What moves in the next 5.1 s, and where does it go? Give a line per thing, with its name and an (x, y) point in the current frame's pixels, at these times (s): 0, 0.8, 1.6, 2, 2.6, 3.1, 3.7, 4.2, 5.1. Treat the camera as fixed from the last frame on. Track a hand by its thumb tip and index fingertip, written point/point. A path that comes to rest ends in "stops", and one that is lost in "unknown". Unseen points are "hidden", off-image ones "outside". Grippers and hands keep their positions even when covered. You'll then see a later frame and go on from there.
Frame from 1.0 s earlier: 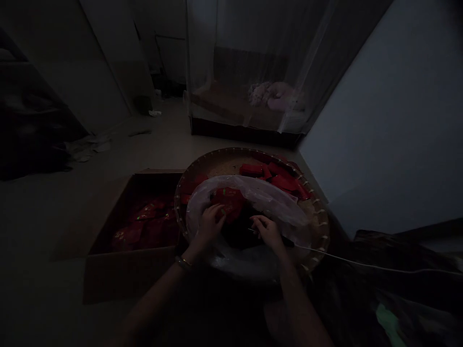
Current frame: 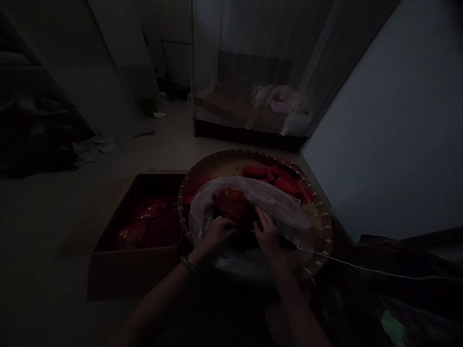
small red foil packet: (244, 225) (245, 221) (243, 228) (230, 223) (227, 219) (227, 218) (227, 218) (227, 218) (231, 222)
left hand: (234, 230)/(238, 227) (232, 220)/(234, 219) (237, 235)/(245, 221) (232, 227)/(233, 213) (229, 223)/(227, 211) (229, 223)/(228, 211) (230, 223)/(228, 211) (230, 223)/(228, 211) (234, 229)/(234, 214)
right hand: (256, 220)/(254, 208) (252, 225)/(249, 222) (255, 225)/(245, 227) (255, 239)/(247, 228) (240, 247)/(231, 237) (238, 245)/(229, 233) (241, 247)/(234, 235) (243, 240)/(234, 231) (254, 226)/(251, 221)

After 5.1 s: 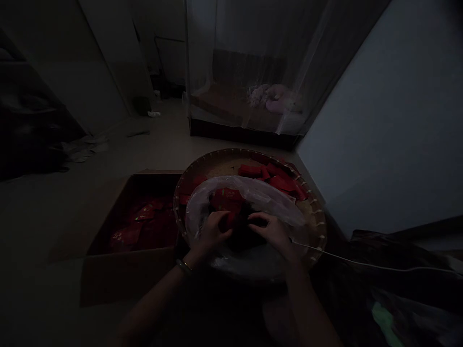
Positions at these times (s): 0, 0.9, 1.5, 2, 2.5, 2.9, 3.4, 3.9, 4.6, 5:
small red foil packet: (228, 222) (231, 222) (220, 216) (219, 215) (217, 212) (218, 212) (219, 213) (229, 222) stops
left hand: (231, 228)/(231, 213) (233, 232)/(233, 216) (225, 221)/(220, 207) (223, 219)/(219, 205) (221, 216)/(217, 203) (222, 217)/(217, 203) (223, 219)/(218, 205) (231, 229)/(232, 212) stops
right hand: (251, 224)/(247, 220) (247, 221)/(238, 213) (247, 240)/(237, 234) (230, 239)/(220, 229) (226, 236)/(219, 228) (230, 237)/(224, 227) unknown

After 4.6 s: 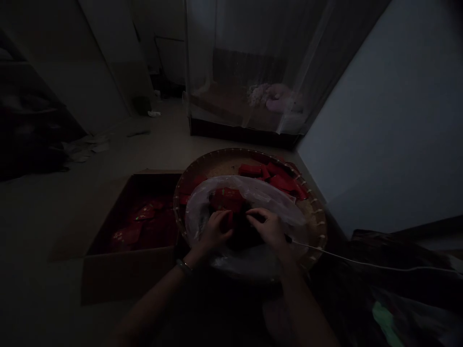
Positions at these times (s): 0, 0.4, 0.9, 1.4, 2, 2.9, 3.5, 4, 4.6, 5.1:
small red foil packet: (228, 222) (229, 223) (230, 223) (238, 222) (242, 230) (239, 228) (240, 226) (237, 223) (247, 234) (248, 233)
black corded handheld heat sealer: (284, 237) (284, 237) (284, 237) (284, 237) (284, 237) (284, 237) (284, 237) (280, 232) (275, 227) (275, 225)
left hand: (231, 228)/(232, 212) (232, 230)/(232, 214) (231, 231)/(233, 214) (236, 234)/(236, 220) (239, 241)/(242, 232) (242, 243)/(241, 237) (243, 242)/(242, 237) (241, 242)/(241, 233) (247, 254)/(250, 246) (246, 254)/(249, 246)
right hand: (249, 216)/(246, 214) (237, 227)/(236, 212) (238, 223)/(237, 218) (249, 220)/(247, 218) (245, 225)/(242, 226) (244, 223)/(246, 229) (250, 220)/(249, 226) unknown

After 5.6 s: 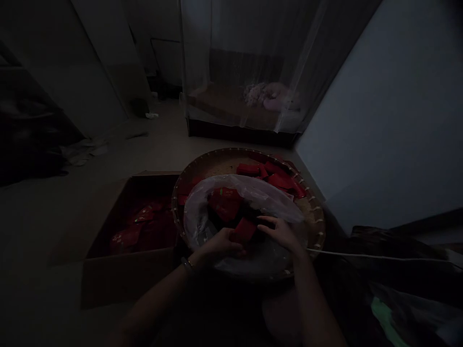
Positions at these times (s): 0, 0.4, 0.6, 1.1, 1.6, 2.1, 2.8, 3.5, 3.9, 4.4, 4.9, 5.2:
small red foil packet: (244, 232) (244, 232) (244, 233) (237, 223) (242, 230) (238, 220) (226, 219) (238, 220) (239, 222) (238, 218) (241, 222) (237, 224)
black corded handheld heat sealer: (268, 225) (269, 225) (270, 224) (271, 222) (276, 235) stops
left hand: (245, 251)/(247, 242) (244, 251)/(247, 243) (245, 251)/(247, 243) (242, 239)/(240, 232) (242, 247)/(245, 239) (238, 233)/(237, 227) (221, 212)/(218, 209) (230, 221)/(234, 221) (232, 223)/(233, 227) (230, 221)/(230, 220) (228, 219)/(232, 217) (231, 226)/(232, 211)
right hand: (259, 226)/(256, 218) (260, 226)/(257, 218) (260, 226)/(257, 219) (266, 227)/(264, 217) (250, 213)/(248, 214) (255, 207)/(246, 207) (235, 212)/(234, 208) (245, 209)/(244, 200) (246, 213)/(244, 209) (244, 218)/(243, 219) (240, 225)/(236, 221) (243, 221)/(235, 224)

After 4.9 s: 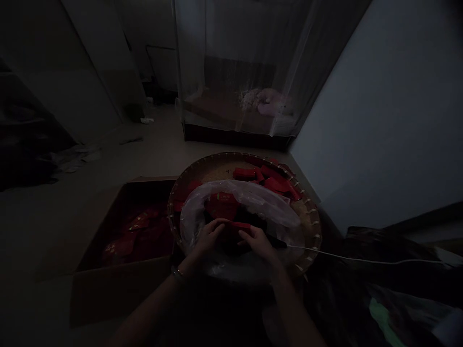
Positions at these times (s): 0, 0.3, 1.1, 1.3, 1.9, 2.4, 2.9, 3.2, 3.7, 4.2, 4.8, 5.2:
small red foil packet: (238, 227) (235, 230) (227, 227) (226, 228) (224, 227) (217, 222) (224, 227) (226, 228) (225, 226) (227, 227) stops
left hand: (225, 225)/(229, 222) (229, 232)/(229, 216) (228, 234)/(230, 218) (229, 235)/(230, 218) (226, 231)/(226, 216) (222, 226)/(219, 212) (226, 231)/(226, 216) (228, 234)/(229, 218) (225, 231)/(225, 215) (227, 236)/(229, 217) (228, 238)/(232, 220) (228, 239)/(232, 224)

